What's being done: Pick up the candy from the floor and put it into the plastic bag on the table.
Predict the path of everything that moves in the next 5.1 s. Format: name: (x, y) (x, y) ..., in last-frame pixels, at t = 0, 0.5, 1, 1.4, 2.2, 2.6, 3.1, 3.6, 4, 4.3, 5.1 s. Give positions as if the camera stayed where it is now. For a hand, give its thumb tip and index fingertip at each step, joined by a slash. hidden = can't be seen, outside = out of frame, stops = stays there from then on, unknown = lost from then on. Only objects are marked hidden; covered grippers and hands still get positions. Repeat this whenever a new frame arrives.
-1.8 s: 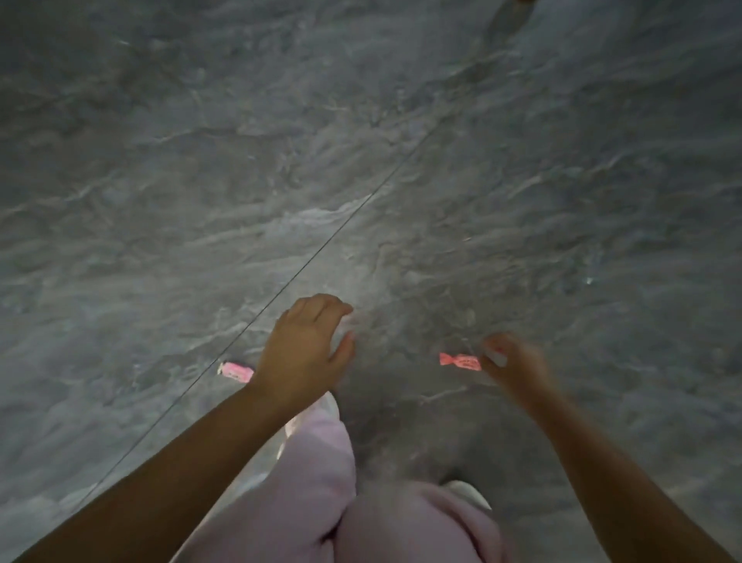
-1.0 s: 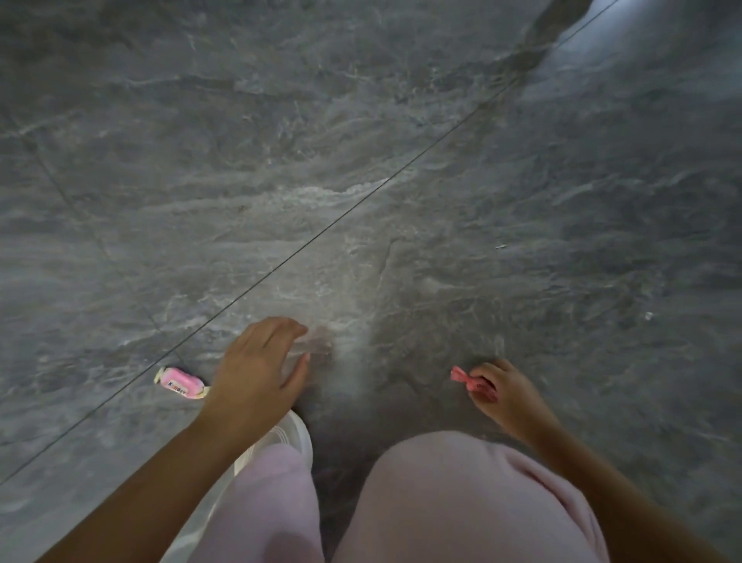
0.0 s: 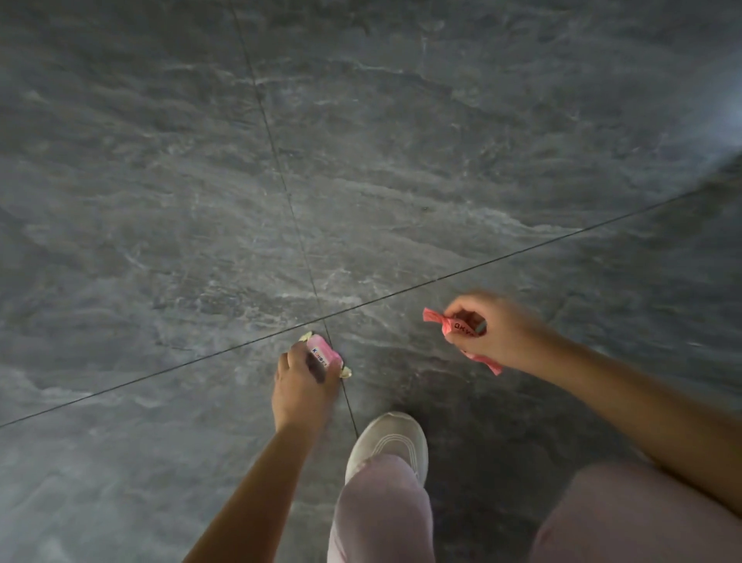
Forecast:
red-wrapped candy: (460, 332) (488, 345) (568, 365) outside hidden hidden hidden hidden hidden hidden hidden
pink candy with pale ends: (325, 353) (345, 361) (397, 344) (664, 338) hidden hidden hidden hidden hidden hidden hidden
left hand: (339, 362)/(312, 348) (352, 377)/(341, 348) (397, 358)/(397, 320) (613, 385)/(648, 277) unknown
right hand: (446, 332)/(446, 327) (471, 340)/(471, 334) (555, 338)/(558, 341) outside unknown

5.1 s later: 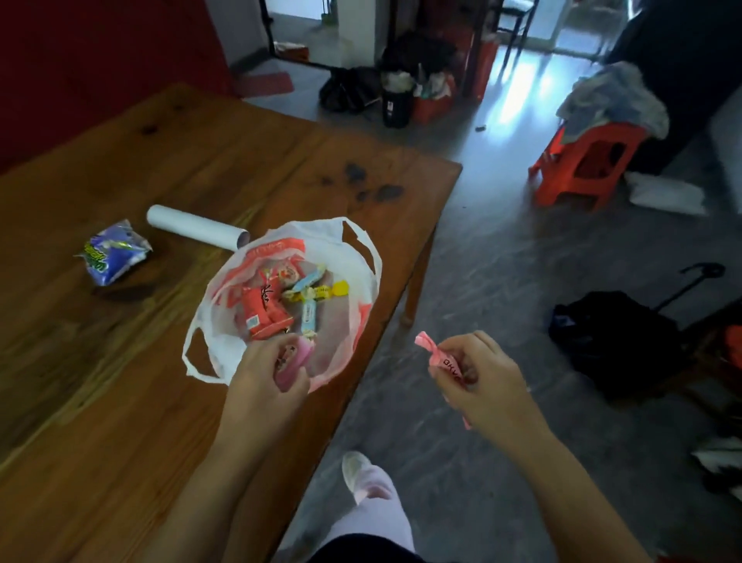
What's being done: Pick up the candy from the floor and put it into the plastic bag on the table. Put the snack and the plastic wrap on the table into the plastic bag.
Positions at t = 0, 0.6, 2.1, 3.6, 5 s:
red-wrapped candy: (446, 367) (321, 289) (326, 304) stops
pink candy with pale ends: (292, 360) (245, 340) hidden hidden (274, 348)
left hand: (308, 366)/(303, 332) (254, 326)/(239, 308) (249, 550)/outside outside (73, 264)/(70, 233)
right hand: (432, 365)/(436, 359) (309, 287)/(302, 276) (254, 417)/(219, 416) outside (81, 299)/(100, 286)

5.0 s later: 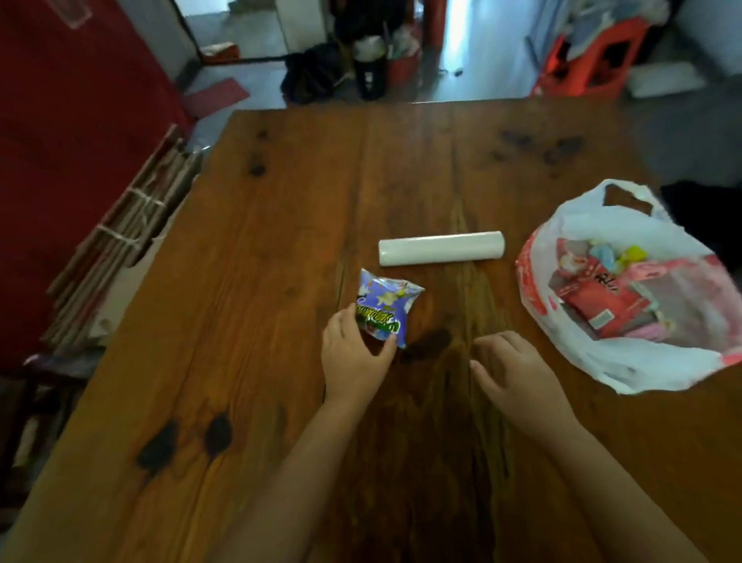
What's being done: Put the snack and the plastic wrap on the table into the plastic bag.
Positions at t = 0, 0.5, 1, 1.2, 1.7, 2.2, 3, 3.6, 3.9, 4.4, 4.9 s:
blue snack packet: (385, 306) (371, 303) (314, 304) (314, 313) (306, 403) (327, 505) outside outside outside outside outside
white plastic wrap roll: (442, 248) (442, 248) (442, 248) (443, 255) (415, 339) (492, 536) outside outside outside outside outside
left hand: (392, 332)/(352, 302) (384, 314)/(343, 282) (328, 317)/(288, 283) (328, 327)/(288, 291) (322, 422)/(273, 370) (340, 533)/(310, 447) outside outside outside outside outside
right hand: (470, 362)/(469, 340) (434, 333)/(434, 310) (418, 262)/(419, 231) (422, 264)/(416, 234) (388, 350)/(389, 306) (455, 540)/(487, 478) outside unknown

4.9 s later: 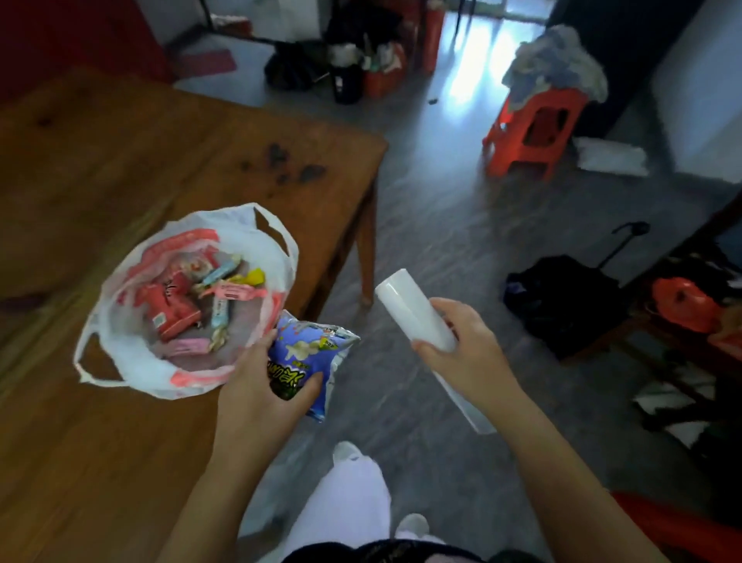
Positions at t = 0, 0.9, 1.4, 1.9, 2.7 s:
blue snack packet: (306, 360) (178, 216) (171, 213) stops
white plastic wrap roll: (435, 346) (248, 207) (172, 202) (200, 307) (201, 314)
left hand: (324, 377)/(284, 328) (199, 264)/(163, 235) (147, 310)/(121, 317) (139, 366)/(121, 390) (125, 349)/(108, 365)
right hand: (413, 338)/(429, 297) (233, 213)/(225, 182) (159, 212)/(129, 181) (203, 325)/(160, 328) (199, 333)/(164, 332)

